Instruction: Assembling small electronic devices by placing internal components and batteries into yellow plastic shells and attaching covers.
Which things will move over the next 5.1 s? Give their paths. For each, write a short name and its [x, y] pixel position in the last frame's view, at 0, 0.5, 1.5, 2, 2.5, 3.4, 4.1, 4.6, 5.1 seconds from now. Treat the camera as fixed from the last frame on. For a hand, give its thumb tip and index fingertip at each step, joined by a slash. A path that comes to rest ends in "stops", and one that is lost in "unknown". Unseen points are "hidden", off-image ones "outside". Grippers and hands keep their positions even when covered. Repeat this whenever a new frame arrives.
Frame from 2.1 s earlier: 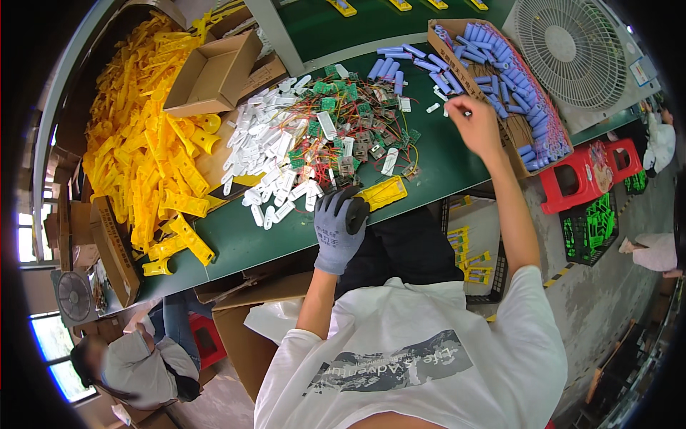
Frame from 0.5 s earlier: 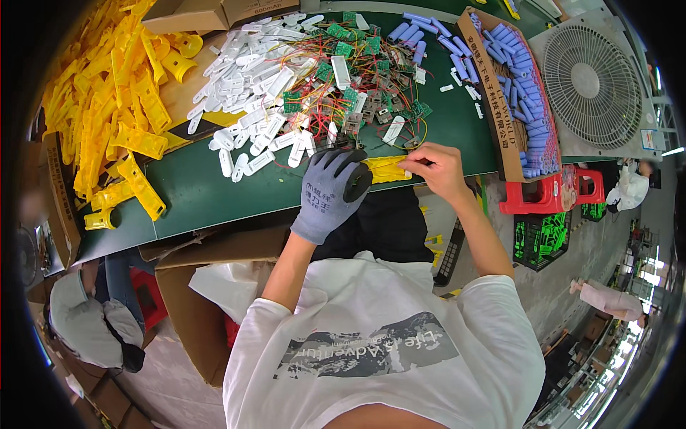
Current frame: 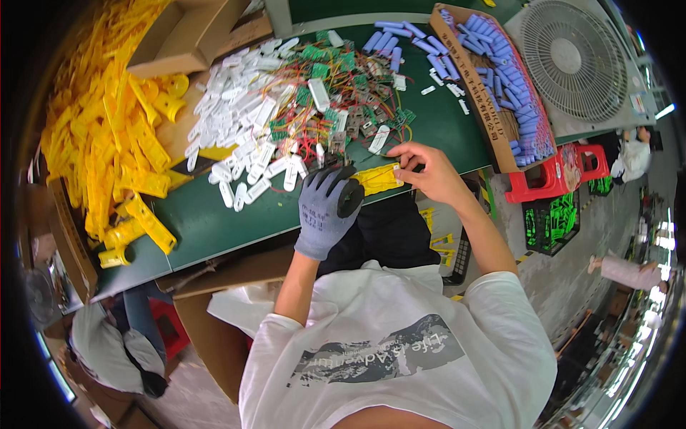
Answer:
yellow plastic shell: [374, 179] [370, 179] [366, 179] [357, 186] [353, 190] outside outside stops
blue cylindrical battery: hidden hidden [386, 178] [370, 179] [358, 188] outside hidden hidden outside
left hand: [357, 194]/[355, 183] [353, 194]/[349, 183] [354, 192]/[351, 180] [346, 198]/[346, 182] [344, 202]/[343, 184] [319, 222]/[319, 207] [319, 216]/[318, 203] [270, 184]/[257, 168] [325, 108]/[330, 78]
right hand: [398, 171]/[395, 162] [410, 127]/[414, 126] [389, 182]/[391, 173] [374, 190]/[372, 180] [369, 195]/[364, 187] outside outside unknown

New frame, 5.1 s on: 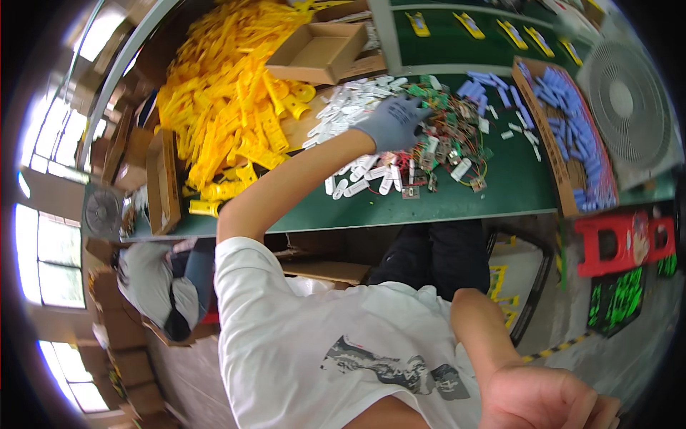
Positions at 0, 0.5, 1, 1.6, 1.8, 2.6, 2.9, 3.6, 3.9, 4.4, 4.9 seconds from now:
green circuit board wired to a white part: hidden [336, 34] [427, 199] [366, 256] [366, 253] [419, 225] [438, 219] [436, 241] [436, 251] [435, 268] [439, 253]
yellow plastic shell: [252, 192] [252, 192] [252, 192] [247, 190] [259, 201] [365, 203] [374, 193] [402, 219] [402, 215] [417, 204] [409, 192]
left hand: [419, 137]/[426, 114] [333, 59]/[329, 46] [414, 223]/[411, 198] [258, 197]/[236, 190] [254, 204]/[253, 189] [376, 190]/[361, 189] [398, 187]/[351, 167] [401, 211]/[397, 200] [408, 217]/[399, 200] [426, 202]/[418, 185] [429, 185]/[419, 174]

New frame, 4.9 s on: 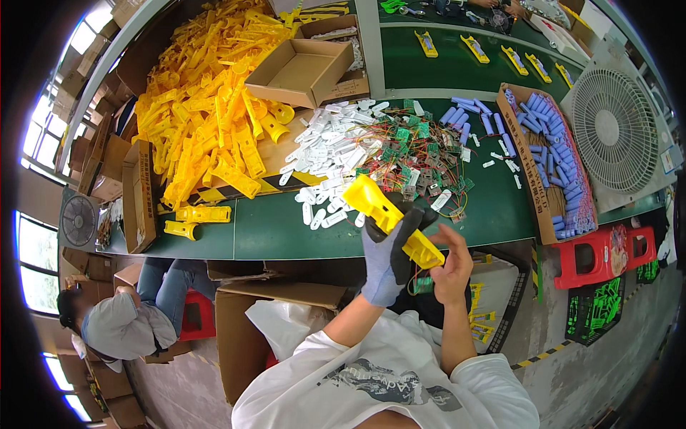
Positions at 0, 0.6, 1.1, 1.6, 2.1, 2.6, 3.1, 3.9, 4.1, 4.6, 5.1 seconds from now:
green circuit board wired to a white part: [422, 284] [414, 273] [431, 263] [422, 254] [422, 258] [419, 251] [416, 250] [412, 241] [413, 240] [415, 241] [410, 237]
yellow plastic shell: [393, 223] [374, 186] [385, 232] [379, 248] [383, 253] [375, 249] [407, 256] [412, 252] stops
left hand: [415, 216]/[404, 204] [354, 160]/[356, 154] [393, 243]/[385, 214] [392, 257]/[380, 235] [392, 256]/[383, 240] [393, 261]/[371, 236] [383, 227]/[403, 232] [408, 239]/[415, 230] [407, 235]/[416, 226] [409, 236]/[417, 224] [401, 235]/[400, 218]
right hand: [424, 268]/[438, 228] [406, 288]/[409, 257] [436, 244]/[436, 261] [428, 250]/[427, 255] [423, 264]/[427, 256] [428, 253]/[426, 246] [426, 255]/[424, 248] [422, 242]/[422, 240] stops

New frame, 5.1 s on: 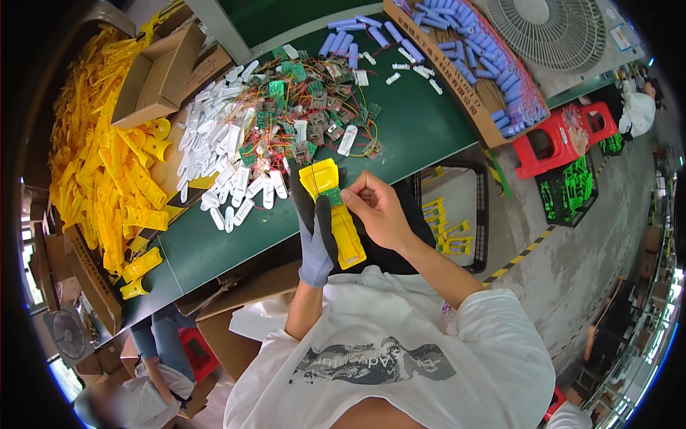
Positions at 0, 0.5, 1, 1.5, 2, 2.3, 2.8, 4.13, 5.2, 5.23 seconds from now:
green circuit board wired to a white part: [332, 196] [311, 197] [328, 199] [333, 192] [331, 188] [332, 189] hidden [325, 194] stops
yellow plastic shell: [334, 212] [315, 212] [325, 212] [332, 209] [331, 206] [329, 205] [338, 218] [323, 211] stops
small white plastic strip: hidden hidden hidden [264, 66] [240, 90] [222, 110] hidden [343, 202] [330, 198] [330, 195]
left hand: [320, 199]/[315, 179] [300, 196]/[292, 179] [320, 204]/[323, 177] [327, 198]/[328, 186] [325, 194]/[326, 181] [324, 192]/[326, 182] [324, 187]/[318, 167] [315, 197]/[310, 185] stops
right hand: [345, 194]/[350, 199] [378, 64]/[381, 63] [288, 44]/[291, 42] [274, 64]/[270, 60] [258, 62]/[258, 56] [221, 131]/[220, 123] [226, 188]/[224, 178] [336, 198]/[345, 199] [330, 211]/[326, 181] [330, 209]/[327, 181]

